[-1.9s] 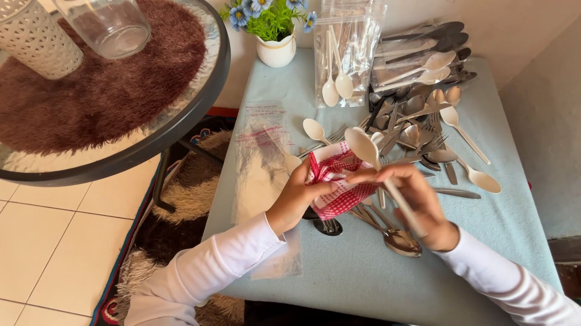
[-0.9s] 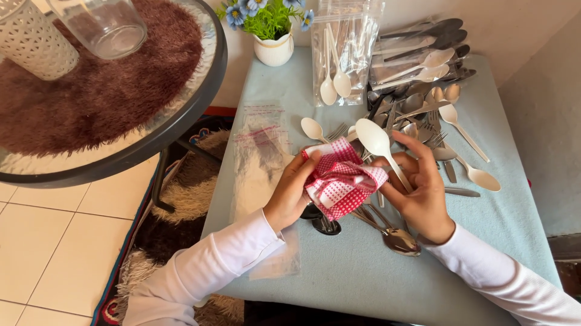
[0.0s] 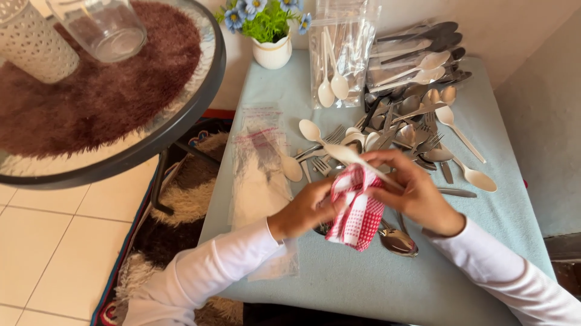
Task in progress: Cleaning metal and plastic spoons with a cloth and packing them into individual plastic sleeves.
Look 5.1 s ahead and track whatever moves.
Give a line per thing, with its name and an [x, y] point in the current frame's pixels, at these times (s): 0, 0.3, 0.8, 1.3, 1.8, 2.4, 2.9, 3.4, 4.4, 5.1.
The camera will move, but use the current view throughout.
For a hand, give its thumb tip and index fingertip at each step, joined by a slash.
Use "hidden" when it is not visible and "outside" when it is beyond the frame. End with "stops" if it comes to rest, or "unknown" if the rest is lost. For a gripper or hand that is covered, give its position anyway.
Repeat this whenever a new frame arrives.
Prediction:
red and white checkered cloth: [356, 207] [350, 205] [345, 216] [348, 199] [354, 198] [352, 204] [332, 170] [335, 156] [319, 171] [289, 150]
white plastic spoon: [362, 164] [362, 159] [347, 197] [368, 170] [378, 166] [362, 159] [407, 150] [370, 155] [339, 188] [325, 166]
left hand: [348, 206]/[363, 190] [350, 212]/[344, 180] [341, 200]/[339, 169] [346, 196]/[341, 162] [331, 182]/[341, 162] [349, 205]/[339, 166] [329, 170]/[324, 156] [333, 198]/[332, 149] [341, 181]/[338, 176] [309, 153]/[306, 148]
right hand: [367, 192]/[362, 155] [359, 185]/[355, 158] [372, 212]/[348, 208] [372, 190]/[370, 187] [380, 196]/[383, 190] [364, 192]/[370, 176] [411, 180]/[414, 157] [379, 173]/[365, 146] [351, 205]/[345, 202] [358, 191]/[351, 210]

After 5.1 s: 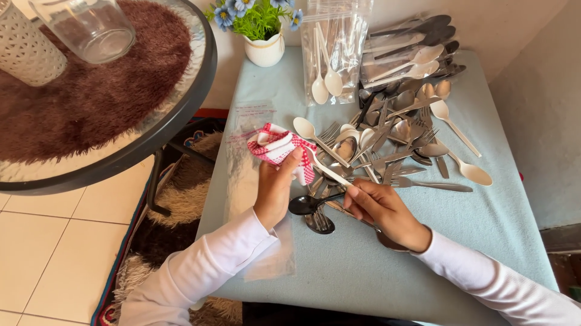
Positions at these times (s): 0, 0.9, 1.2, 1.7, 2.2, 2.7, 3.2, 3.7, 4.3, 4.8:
red and white checkered cloth: [281, 149] [290, 154] [288, 157] [297, 163] [286, 150] [302, 164] [306, 163] [313, 167] [319, 183] [296, 160]
white plastic spoon: [319, 165] [322, 172] [320, 173] [324, 183] [323, 174] [328, 183] [329, 177] [332, 182] [326, 171] [320, 177]
left hand: [302, 152]/[298, 147] [312, 152]/[310, 156] [313, 160]/[302, 149] [318, 168]/[316, 158] [310, 170]/[302, 155] [322, 175]/[316, 153] [318, 169]/[310, 143] [320, 171]/[308, 141] [319, 182]/[327, 156] [294, 163]/[298, 146]
right hand: [352, 190]/[345, 209] [347, 197]/[347, 220] [344, 200]/[345, 224] [340, 205]/[341, 228] [351, 204]/[351, 225] [344, 202]/[342, 221] [346, 201]/[345, 225] [344, 207]/[346, 230] [339, 208]/[340, 232] [340, 210]/[341, 233]

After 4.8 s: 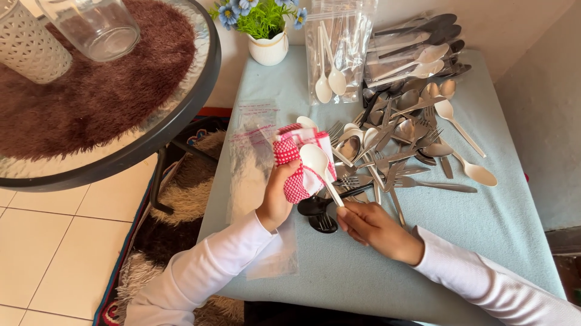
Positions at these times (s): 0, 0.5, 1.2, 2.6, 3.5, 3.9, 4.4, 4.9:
red and white checkered cloth: [300, 158] [310, 156] [299, 148] [305, 151] [307, 161] [326, 180] [328, 181] [335, 186]
white plastic spoon: [323, 176] [347, 152] [325, 171] [332, 179] [330, 196] [324, 162] [326, 159] [330, 158]
left hand: [297, 162]/[302, 145] [318, 169]/[323, 137] [298, 153]/[303, 141] [313, 154]/[307, 143] [318, 166]/[314, 150] [336, 184]/[337, 170] [342, 182]/[344, 168] [346, 187]/[348, 176]
right hand: [343, 209]/[344, 233] [356, 192]/[351, 214] [345, 205]/[344, 228] [352, 204]/[352, 228] [339, 215]/[342, 238] [346, 206]/[347, 226] [345, 199]/[348, 220] [354, 202]/[354, 192]

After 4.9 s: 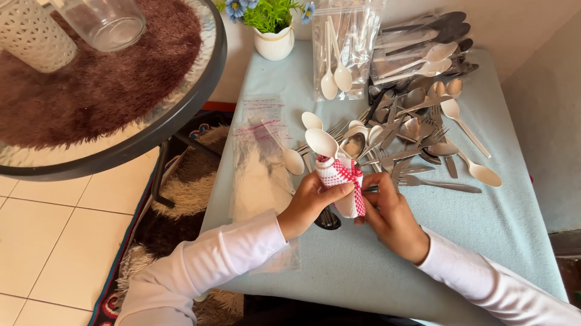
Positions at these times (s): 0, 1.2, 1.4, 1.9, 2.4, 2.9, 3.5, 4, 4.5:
red and white checkered cloth: [341, 184] [359, 223] [365, 228] [372, 219] [454, 195] [452, 243] [459, 240] stops
white plastic spoon: [336, 157] [374, 185] [381, 190] [418, 160] [463, 164] [428, 205] [456, 131] [480, 53] [463, 60]
clear plastic sleeve: [261, 183] [261, 183] [261, 183] [261, 183] [261, 183] [259, 196] [292, 184] [386, 117] [371, 118]
left hand: [352, 186]/[354, 175] [370, 228]/[372, 211] [371, 232]/[374, 211] [374, 214]/[375, 188] [274, 159]/[248, 140] [238, 171]/[229, 179] [307, 164]/[297, 168] [406, 97]/[404, 94] [377, 90]/[368, 94]
right hand: [360, 201]/[360, 191] [365, 213]/[347, 192] [380, 196]/[360, 211] [398, 188]/[386, 166] [445, 185]/[468, 184] [435, 217]/[424, 192] [424, 163]/[419, 148] [425, 97]/[433, 91] [488, 72]/[480, 61]

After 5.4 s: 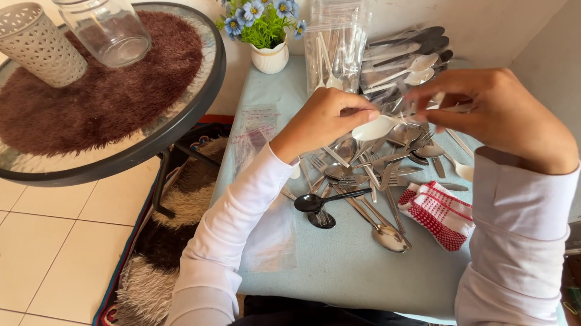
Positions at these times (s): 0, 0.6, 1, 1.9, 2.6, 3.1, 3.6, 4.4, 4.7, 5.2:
red and white checkered cloth: [437, 215] [437, 215] [437, 215] [437, 215] [442, 180] [340, 176] [335, 176] [350, 168] [346, 154] [348, 159]
white plastic spoon: [396, 121] [392, 109] [357, 148] [408, 230] [375, 244] [375, 244] [374, 234] stops
clear plastic sleeve: [369, 127] [373, 115] [368, 126] [415, 187] [362, 224] [362, 224] [365, 217] [363, 221] stops
white plastic spoon: [457, 165] [457, 165] [457, 165] [457, 165] [457, 165] [457, 165] [457, 165] [515, 129] [435, 128] [371, 160]
left hand: [376, 116]/[380, 114] [377, 92]/[392, 89] [378, 93]/[392, 86] [392, 184]/[399, 187] [354, 225]/[357, 229] [330, 184]/[340, 178] [335, 180]/[335, 170] [340, 175]/[350, 169] [336, 160]/[343, 152] [338, 179]/[351, 168]
right hand: [418, 118]/[410, 102] [442, 64]/[436, 48] [431, 77]/[436, 69] [472, 204]/[471, 184] [464, 199]/[467, 185] [405, 189]/[405, 192] [391, 207]/[379, 205] [490, 142]/[484, 139] [448, 132]/[436, 132] [387, 180]/[379, 164]

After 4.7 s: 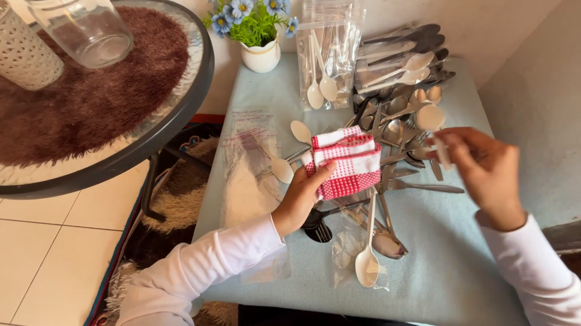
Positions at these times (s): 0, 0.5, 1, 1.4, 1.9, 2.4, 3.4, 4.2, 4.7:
red and white checkered cloth: [344, 164] [346, 171] [353, 179] [350, 197] [350, 186] [352, 180] [345, 182] [342, 183] [342, 191]
white plastic spoon: [437, 136] [369, 168] [370, 171] [366, 186] [362, 185] [377, 174] [372, 192] [368, 196] [366, 199]
left hand: [332, 166]/[340, 157] [334, 187]/[348, 175] [333, 169]/[352, 171] [347, 185]/[361, 170] [346, 188]/[349, 177] [310, 177]/[346, 171] [349, 193]/[352, 171] [350, 193]/[347, 174] [351, 214]/[345, 168]
right hand: [449, 138]/[436, 136] [385, 186]/[376, 169] [387, 187]/[380, 175] [382, 195]/[376, 183] [376, 198]/[369, 185] [386, 190]/[382, 184] [367, 210]/[362, 203] [370, 209]/[360, 201] [371, 212]/[363, 205]

